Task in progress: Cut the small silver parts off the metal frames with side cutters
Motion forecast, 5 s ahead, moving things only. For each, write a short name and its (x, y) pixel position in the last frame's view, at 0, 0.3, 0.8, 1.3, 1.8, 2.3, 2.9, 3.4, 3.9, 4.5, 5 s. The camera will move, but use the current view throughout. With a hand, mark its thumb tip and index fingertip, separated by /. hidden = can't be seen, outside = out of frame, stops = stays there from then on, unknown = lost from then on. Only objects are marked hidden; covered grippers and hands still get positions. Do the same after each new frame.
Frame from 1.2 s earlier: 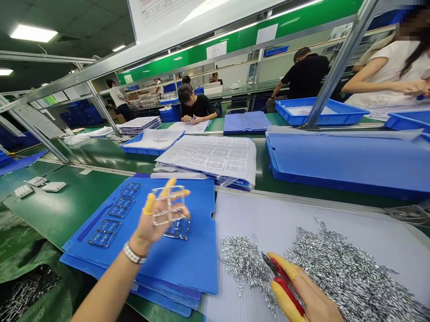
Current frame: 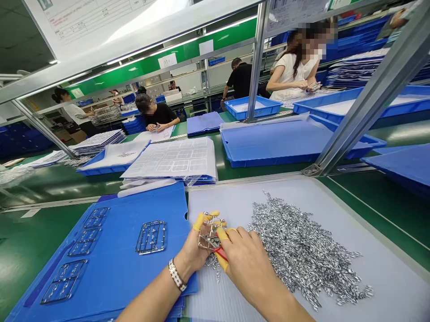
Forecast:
red-handled side cutters: (219, 250) (221, 251) (225, 239) (225, 239) (223, 238) (236, 243) (230, 241) (228, 254) (233, 255) (226, 242) (219, 244)
silver metal grid frame: (210, 233) (210, 233) (213, 237) (213, 237) (212, 236) (213, 236) (213, 236) (211, 234) (209, 232) (207, 220) (204, 231)
left hand: (203, 213)/(220, 213) (202, 213)/(220, 213) (207, 215)/(224, 221) (206, 215)/(224, 219) (207, 216)/(223, 219) (204, 214)/(225, 217) (205, 214)/(224, 219) (203, 213)/(221, 216) (198, 212)/(217, 213) (200, 218)/(197, 201) (195, 210)/(209, 208)
right hand: (222, 247)/(219, 235) (224, 247)/(222, 233) (223, 235)/(223, 222) (224, 234)/(224, 223) (228, 233)/(224, 225) (238, 242)/(236, 231) (236, 238)/(233, 233) (230, 252)/(228, 237) (237, 251)/(232, 241) (227, 237)/(218, 227) (215, 245)/(214, 227)

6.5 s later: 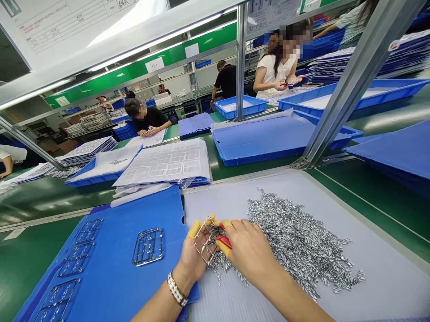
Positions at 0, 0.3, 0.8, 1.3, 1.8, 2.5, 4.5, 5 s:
red-handled side cutters: (223, 238) (222, 238) (232, 247) (231, 249) (221, 255) (240, 253) hidden hidden
silver metal grid frame: (208, 241) (208, 241) (207, 239) (207, 239) (203, 237) (209, 240) (142, 253) (142, 253)
silver metal grid frame: (89, 231) (89, 231) (89, 231) (89, 231) (89, 231) hidden hidden (84, 222)
left hand: (199, 220)/(213, 217) (201, 221)/(213, 216) (196, 217)/(213, 215) (197, 219)/(210, 214) (195, 219)/(206, 213) (201, 224)/(211, 216) (112, 217)/(99, 216) (102, 209)/(94, 200)
right hand: (223, 237)/(225, 227) (223, 236)/(225, 229) (231, 246)/(235, 242) (232, 245)/(234, 243) (221, 253)/(222, 246) (237, 253)/(232, 237) unknown

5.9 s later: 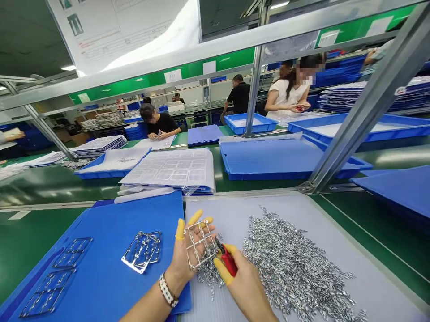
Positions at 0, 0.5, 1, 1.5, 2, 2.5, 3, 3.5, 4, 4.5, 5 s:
red-handled side cutters: (226, 258) (228, 249) (212, 252) (213, 252) (222, 246) (222, 246) (225, 258) (223, 255) (215, 264) (216, 262) (231, 240)
silver metal grid frame: (201, 243) (199, 239) (202, 242) (204, 244) (205, 248) (207, 249) (204, 245) (204, 245) (201, 244) (200, 242) (214, 230)
left hand: (185, 219)/(203, 212) (188, 220)/(203, 214) (193, 223)/(209, 221) (197, 225)/(211, 222) (198, 225)/(216, 225) (199, 226)/(217, 227) (194, 223)/(212, 224) (193, 223)/(211, 224) (190, 223)/(207, 222) (188, 222)/(204, 221) (210, 246)/(203, 216)
right hand: (220, 256)/(221, 247) (222, 248)/(224, 234) (213, 251)/(212, 242) (216, 253)/(215, 243) (223, 246)/(224, 239) (225, 247)/(225, 240) (224, 255)/(228, 252) (224, 256)/(227, 253) (217, 262)/(218, 257) (220, 262)/(220, 256) (221, 240)/(220, 232)

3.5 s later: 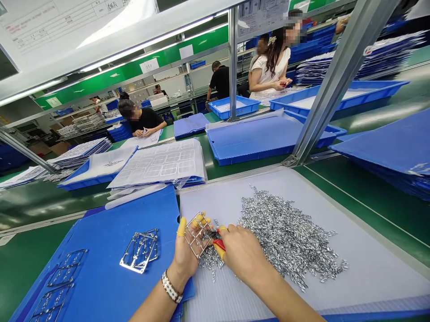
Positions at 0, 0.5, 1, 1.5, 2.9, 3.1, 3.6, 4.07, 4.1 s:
red-handled side cutters: (219, 241) (212, 250) (213, 248) (224, 225) (209, 237) (209, 238) (212, 236) (218, 233) (219, 233)
silver metal grid frame: (199, 235) (196, 234) (196, 233) (207, 219) (200, 236) stops
left hand: (186, 216)/(204, 214) (183, 216)/(200, 213) (180, 216)/(197, 211) (203, 235)/(193, 208) (191, 218)/(201, 209) (192, 219)/(201, 210) (192, 220)/(206, 214) stops
right hand: (220, 241)/(223, 238) (213, 248)/(215, 243) (216, 248)/(216, 242) (214, 227)/(213, 220) (207, 238)/(210, 231) (207, 238)/(211, 232) (215, 236)/(215, 230) (219, 233)/(221, 225) (218, 233)/(220, 225)

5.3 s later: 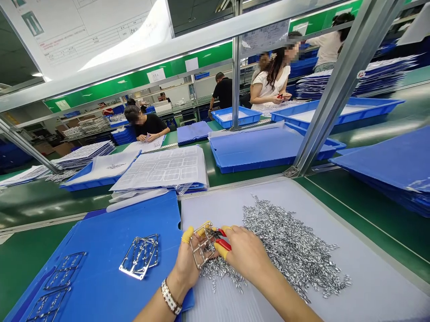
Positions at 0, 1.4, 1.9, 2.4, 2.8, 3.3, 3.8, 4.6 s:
red-handled side cutters: (222, 240) (231, 252) (221, 251) (218, 258) (212, 259) (209, 257) (239, 255) (236, 260)
silver metal grid frame: (204, 245) (202, 243) (201, 243) (199, 240) (198, 240) (198, 240) (198, 240) (149, 247)
left hand: (194, 226)/(210, 224) (191, 224)/(208, 221) (191, 224)/(206, 220) (187, 223)/(201, 217) (186, 224)/(199, 217) (186, 223)/(197, 216) (186, 225)/(199, 217) (158, 249)/(158, 227)
right hand: (221, 240)/(223, 235) (228, 251)/(231, 246) (220, 251)/(224, 246) (220, 255)/(221, 251) (214, 256)/(213, 248) (216, 256)/(213, 250) (236, 255)/(232, 241) (230, 262)/(224, 239)

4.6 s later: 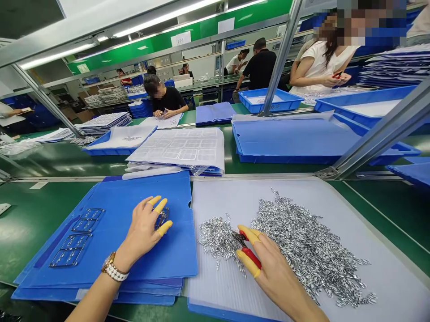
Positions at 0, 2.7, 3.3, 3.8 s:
red-handled side cutters: (247, 248) (248, 245) (224, 228) (222, 229)
silver metal grid frame: (160, 217) (152, 221) stops
silver metal grid frame: (88, 220) (196, 209) (213, 223) (212, 224)
left hand: (170, 221)/(171, 202) (183, 193)/(197, 181) (208, 205)/(220, 201) (209, 206)/(221, 201)
right hand: (241, 248)/(237, 226) (241, 248)/(240, 227) (224, 230)/(224, 219) (222, 230)/(223, 219)

